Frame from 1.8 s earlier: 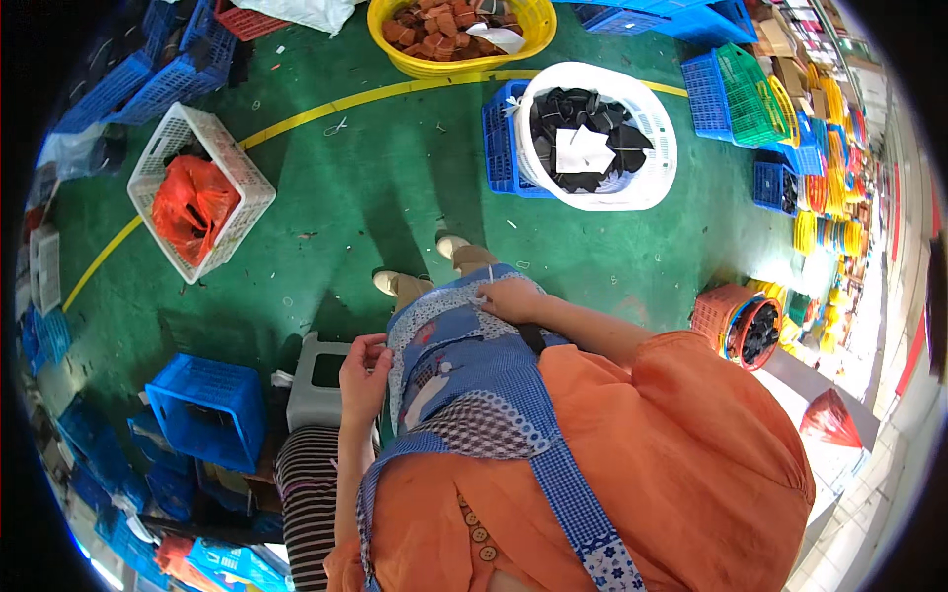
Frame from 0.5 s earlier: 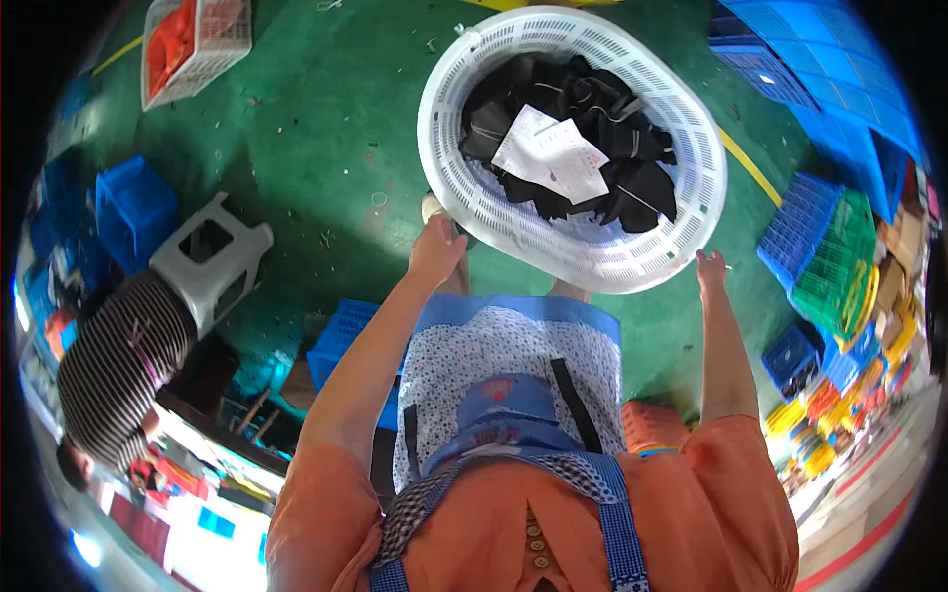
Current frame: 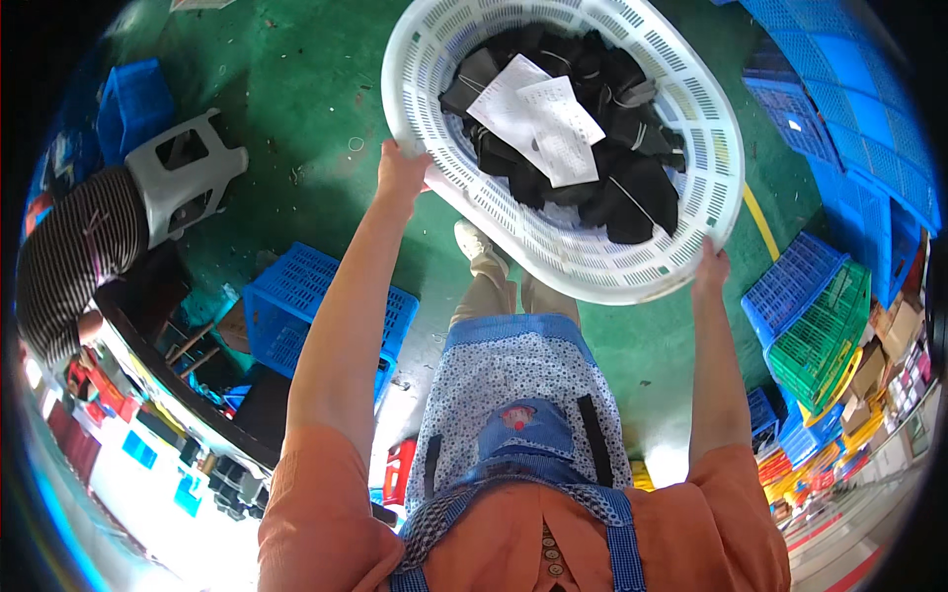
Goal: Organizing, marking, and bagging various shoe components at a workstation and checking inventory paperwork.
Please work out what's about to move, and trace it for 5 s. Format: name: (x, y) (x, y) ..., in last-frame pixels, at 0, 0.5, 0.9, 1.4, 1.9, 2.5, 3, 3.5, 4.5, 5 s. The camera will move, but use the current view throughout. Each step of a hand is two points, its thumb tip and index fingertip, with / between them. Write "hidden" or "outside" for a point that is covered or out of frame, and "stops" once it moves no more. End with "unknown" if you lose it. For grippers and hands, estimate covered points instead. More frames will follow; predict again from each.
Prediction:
white oval plastic basket: (563, 141) (429, 300) (380, 445) (449, 414) (449, 474) (466, 482) (453, 481) (457, 511) (423, 490) (423, 490)
narrow printed production form: (558, 132) (558, 132) (558, 132) (558, 132) (558, 132) (558, 132) (558, 132) (558, 132) (337, 222) (364, 328)
order sheet with shoe picture: (515, 110) (515, 110) (515, 110) (515, 110) (515, 110) (515, 110) (515, 110) (515, 110) (277, 378) (252, 251)
left hand: (427, 156)/(405, 143) (337, 338)/(327, 318) (375, 475)/(374, 463) (451, 524)/(443, 500) (526, 584)/(510, 553) outside/(548, 563) (535, 581)/(508, 560) (506, 538)/(486, 526) (437, 545)/(411, 496) (429, 554)/(410, 539)
right hand: (702, 235)/(704, 238) (798, 238)/(797, 212) (745, 98)/(719, 69) outside outside (258, 12)/(263, 34) (328, 51)/(324, 58) unknown

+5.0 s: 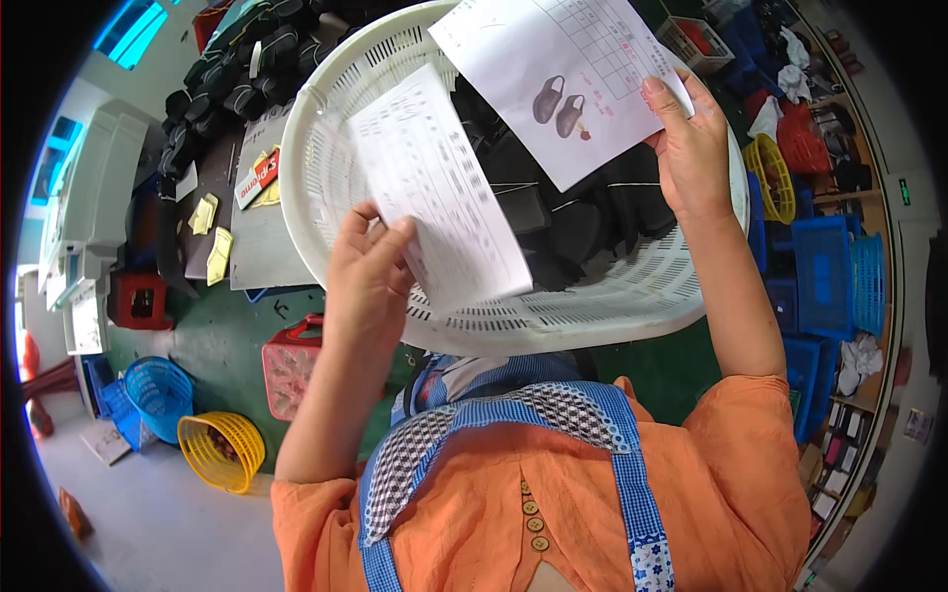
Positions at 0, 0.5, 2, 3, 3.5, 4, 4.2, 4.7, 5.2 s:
narrow printed production form: (438, 189) (463, 205) (489, 207) stops
order sheet with shoe picture: (560, 77) (557, 87) (573, 114) (571, 124) (565, 126) (561, 126) (558, 126) stops
left hand: (405, 216)/(399, 196) (448, 233)/(443, 207) (476, 228)/(471, 213) (476, 228)/(473, 211) (475, 229)/(474, 213) (471, 226)/(469, 214) (472, 227)/(470, 213) (471, 226)/(460, 194) (477, 228)/(467, 203)
right hand: (651, 78)/(642, 66) (656, 92)/(653, 73) (645, 118)/(640, 101) (640, 125)/(636, 108) (634, 128)/(629, 109) (630, 132)/(624, 115) (627, 133)/(624, 116) (620, 135)/(616, 117) (618, 144)/(609, 127)

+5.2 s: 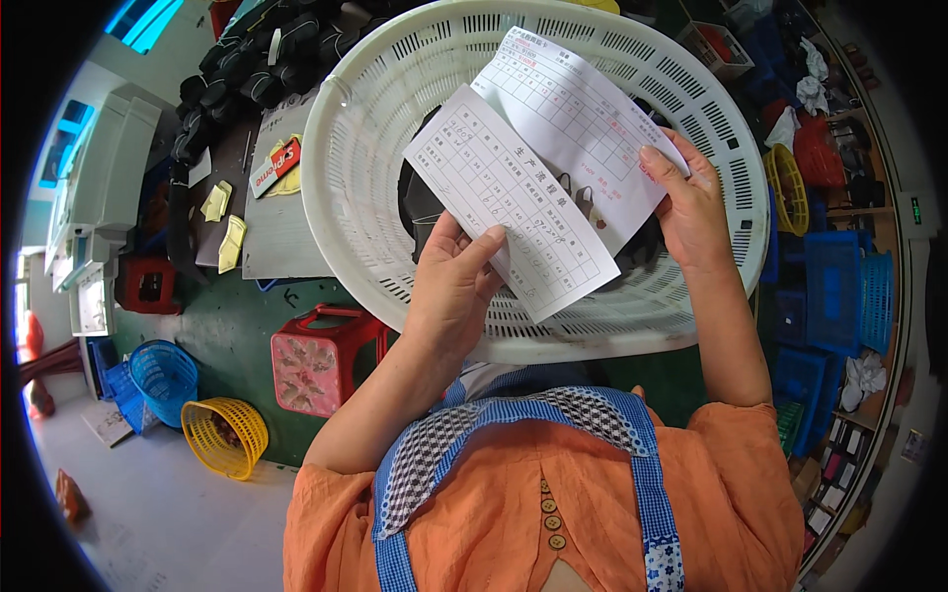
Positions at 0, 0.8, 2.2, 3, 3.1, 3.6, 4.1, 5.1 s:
narrow printed production form: (511, 201) (301, 293) (282, 384) (276, 400) (273, 407) (281, 410) (308, 341) (360, 311)
order sheet with shoe picture: (581, 130) (357, 95) (221, 339) (230, 330) (221, 341) (220, 367) (234, 314) (310, 266)
thin silver marking pen: hidden hidden hidden hidden hidden (288, 270) (352, 229) (489, 218)
left hand: (499, 227)/(490, 200) (335, 302)/(278, 263) (261, 406)/(251, 393) (253, 423)/(242, 413) (249, 435)/(238, 423) (246, 442)/(236, 433) (272, 353)/(261, 340) (324, 307)/(317, 290)
right hand: (646, 148)/(636, 130) (490, 82)/(467, 58) (294, 320)/(293, 287) (260, 262)/(269, 255) (271, 275)/(270, 257) (250, 299)/(261, 318) (300, 255)/(303, 258) (424, 214)/(407, 209)

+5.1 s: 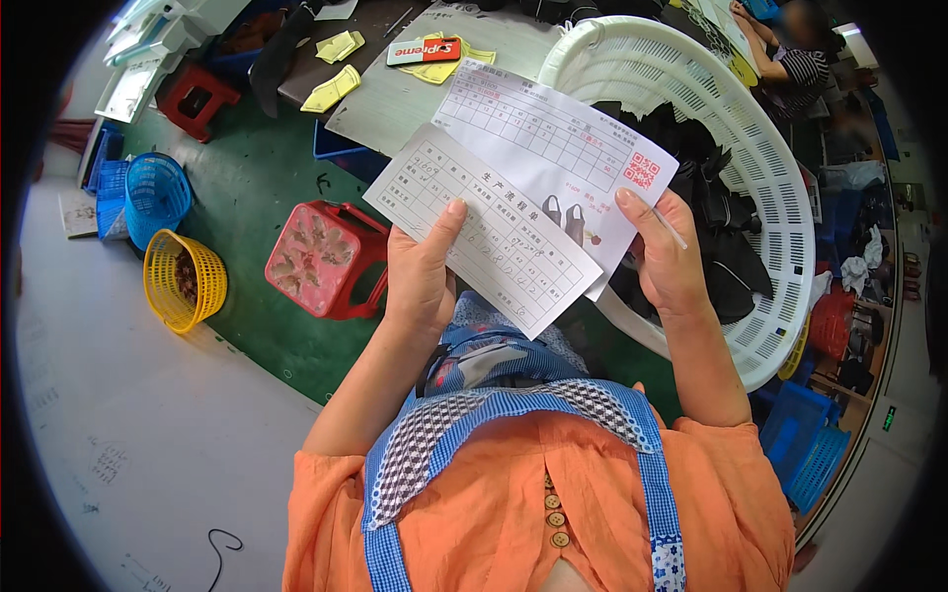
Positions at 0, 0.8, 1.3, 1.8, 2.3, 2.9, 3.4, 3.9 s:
narrow printed production form: (483, 229) (482, 238) (480, 237) (432, 218) (697, 257) (708, 294) (697, 296) (697, 296)
order sheet with shoe picture: (555, 160) (558, 163) (559, 163) (573, 140) (736, 238) (733, 255) (739, 274) (739, 274)
banded stack of black shoe pieces: hidden hidden hidden (642, 153) (642, 153) (575, 190) (656, 49) (613, 22)
thin silver marking pen: (670, 228) (668, 232) (669, 235) (616, 264) hidden hidden hidden hidden
left hand: (458, 203)/(450, 184) (454, 211)/(446, 190) (453, 211)/(438, 189) (420, 185)/(408, 153) (600, 183)/(600, 148) (613, 203)/(595, 126) (632, 30)/(646, 56) outside/(610, 26)
right hand: (624, 190)/(601, 175) (631, 182)/(598, 178) (632, 182)/(598, 179) (570, 238)/(568, 202) (722, 279)/(729, 265) (733, 296)/(734, 287) (753, 306)/(777, 292) (699, 222)/(698, 217)

